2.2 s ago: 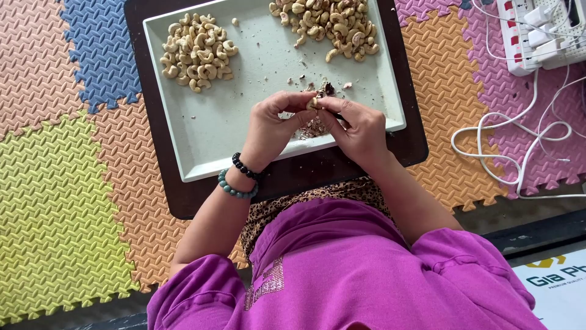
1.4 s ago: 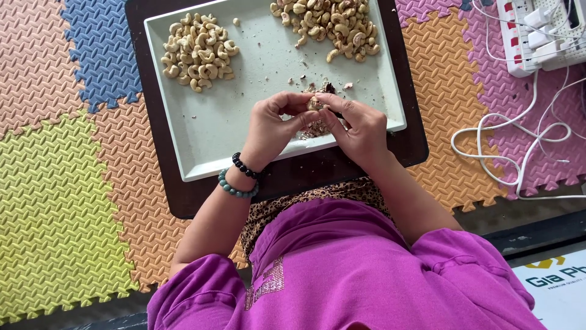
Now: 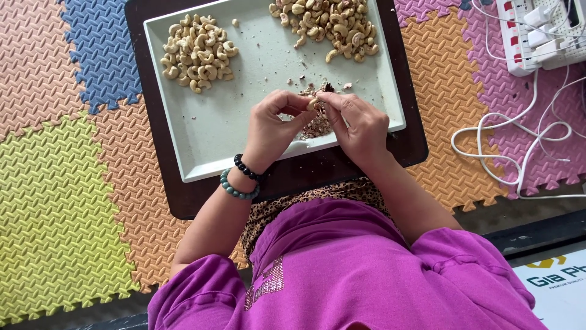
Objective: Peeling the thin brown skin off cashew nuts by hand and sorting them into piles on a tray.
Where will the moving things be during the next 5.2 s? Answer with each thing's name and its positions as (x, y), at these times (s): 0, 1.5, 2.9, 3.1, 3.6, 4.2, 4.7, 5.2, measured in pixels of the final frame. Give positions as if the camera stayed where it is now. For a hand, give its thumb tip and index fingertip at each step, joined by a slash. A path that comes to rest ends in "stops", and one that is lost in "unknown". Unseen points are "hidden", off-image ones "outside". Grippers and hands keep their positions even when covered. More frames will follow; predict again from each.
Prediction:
cashew nut: (313, 104) (304, 93) (312, 101) (313, 101) (312, 103) (312, 105) (310, 102) hidden
left hand: (317, 110)/(309, 101) (298, 90)/(307, 75) (307, 109)/(308, 89) (309, 109)/(308, 90) (310, 109)/(310, 91) (310, 107)/(310, 92) (313, 111)/(305, 91) (260, 76)/(264, 68)

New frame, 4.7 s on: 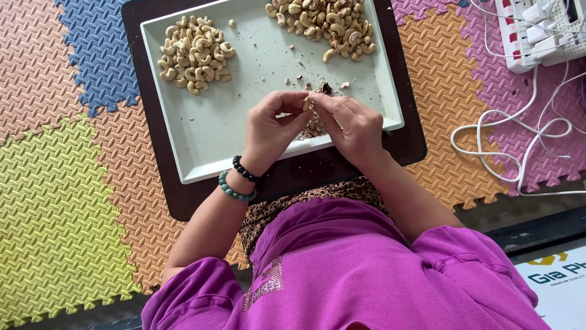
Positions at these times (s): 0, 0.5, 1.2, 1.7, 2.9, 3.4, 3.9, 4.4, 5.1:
cashew nut: (327, 54) (327, 54) (317, 81) (310, 100) (306, 102) (306, 102) (303, 91) (304, 99) (307, 101)
left hand: (311, 112)/(303, 93) (258, 78)/(261, 70) (323, 57)/(321, 56) (304, 105)/(306, 88) (299, 103)/(305, 92) (299, 102)/(305, 92) (294, 97)/(300, 88) (307, 106)/(304, 91) (309, 108)/(305, 96)
right hand: (317, 108)/(310, 97) (321, 108)/(315, 95) (326, 104)/(325, 91) (320, 104)/(318, 94) (317, 109)/(313, 99) stops

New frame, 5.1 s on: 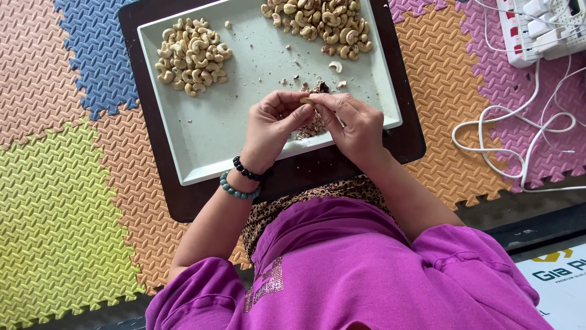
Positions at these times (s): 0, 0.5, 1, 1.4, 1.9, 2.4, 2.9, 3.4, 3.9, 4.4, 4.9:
left hand: (309, 107)/(305, 95) (309, 107)/(307, 95) (302, 102)/(301, 93) (304, 103)/(302, 93) (304, 104)/(304, 82) (304, 106)/(308, 89) (301, 101)/(302, 90) (305, 103)/(302, 82) stops

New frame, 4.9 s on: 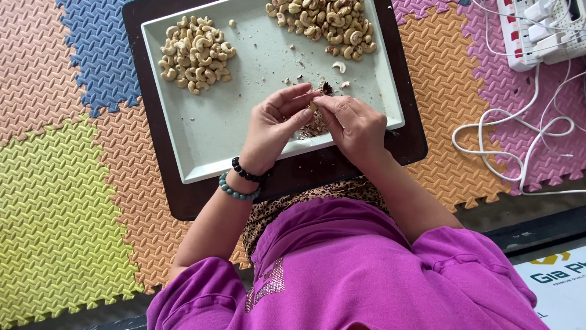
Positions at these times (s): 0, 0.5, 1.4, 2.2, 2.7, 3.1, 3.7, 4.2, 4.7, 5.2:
left hand: (310, 111)/(305, 83) (309, 110)/(302, 78) (306, 107)/(305, 85) (306, 107)/(308, 93) (304, 105)/(307, 89) (305, 106)/(310, 92) (305, 105)/(307, 87) (310, 112)/(306, 86) (311, 109)/(305, 87) (294, 99)/(291, 78)

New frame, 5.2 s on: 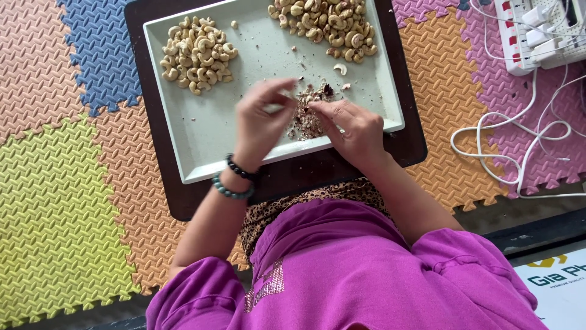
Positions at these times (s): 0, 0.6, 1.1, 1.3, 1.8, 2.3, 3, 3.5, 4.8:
pale curved cashew nut: (341, 68) (341, 68) (328, 74) (315, 95) (305, 99) (306, 98) (307, 102) (305, 99) (309, 103)
left hand: (295, 100)/(292, 78) (322, 61)/(332, 59) (319, 77)/(318, 78) (310, 99)/(310, 92) (300, 108)/(301, 89) (300, 108)/(302, 89) (308, 110)/(308, 92) (298, 100)/(299, 93) (303, 105)/(304, 98)
right hand: (318, 112)/(311, 107) (307, 138)/(296, 134) (304, 139)/(297, 135) (309, 128)/(303, 118) (316, 110)/(311, 100) stops

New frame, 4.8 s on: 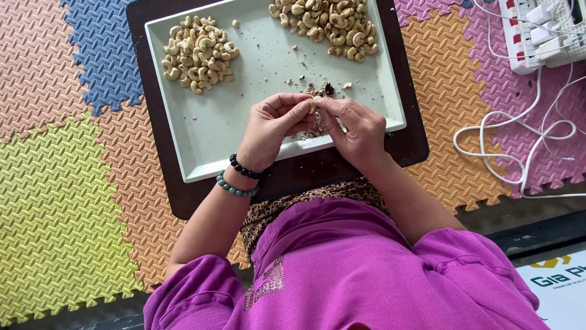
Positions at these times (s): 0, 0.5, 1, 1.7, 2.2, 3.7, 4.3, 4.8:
left hand: (306, 104)/(307, 98) (306, 106)/(308, 99) (306, 108)/(302, 82) (304, 106)/(306, 92) (244, 64)/(247, 59) (310, 115)/(305, 89) (306, 112)/(305, 91) (306, 109)/(306, 87)

